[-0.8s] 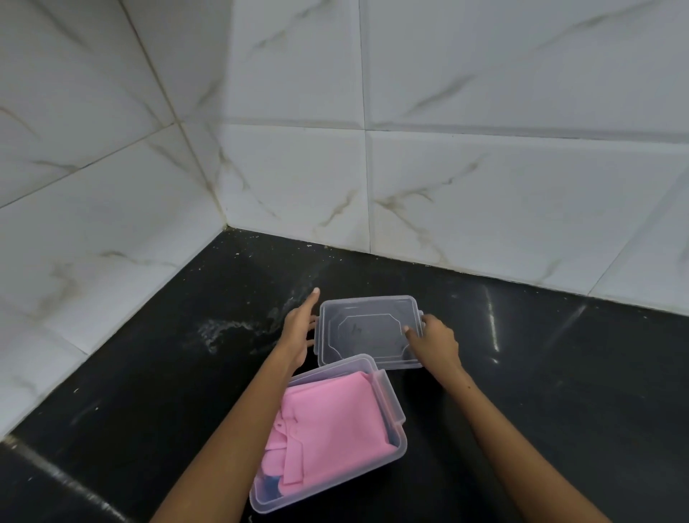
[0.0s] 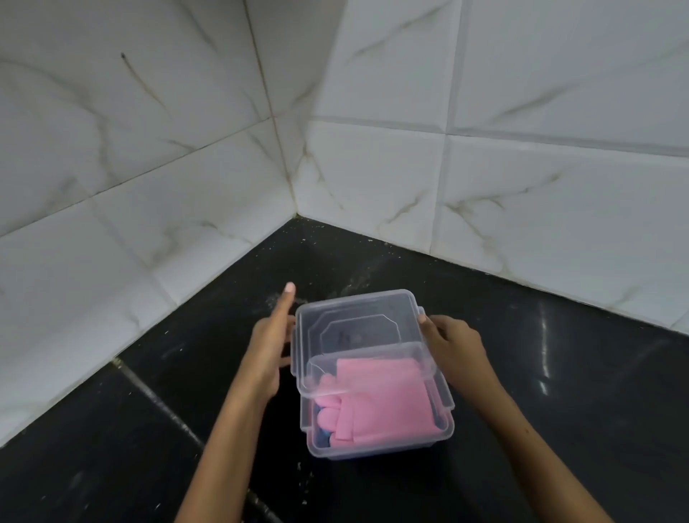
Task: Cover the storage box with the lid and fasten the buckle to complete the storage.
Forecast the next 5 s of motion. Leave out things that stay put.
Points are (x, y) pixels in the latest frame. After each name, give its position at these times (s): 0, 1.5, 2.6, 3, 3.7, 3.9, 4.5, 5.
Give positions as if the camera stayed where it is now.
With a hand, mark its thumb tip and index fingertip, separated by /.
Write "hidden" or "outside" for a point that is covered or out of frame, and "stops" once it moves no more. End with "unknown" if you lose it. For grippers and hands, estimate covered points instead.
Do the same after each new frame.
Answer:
clear plastic lid: (361, 340) (374, 396) stops
left hand: (295, 283)/(315, 308) (322, 401)/(308, 366) (314, 399)/(315, 393) (311, 398)/(312, 404) (346, 385)/(350, 349) (411, 381)/(410, 349) (420, 384)/(414, 342) (425, 388)/(415, 344)
right hand: (421, 314)/(424, 342) (337, 406)/(342, 358) (337, 407)/(342, 358) (337, 407)/(342, 358) (383, 386)/(381, 351) (411, 387)/(408, 354) (424, 378)/(442, 367) (431, 376)/(432, 369)

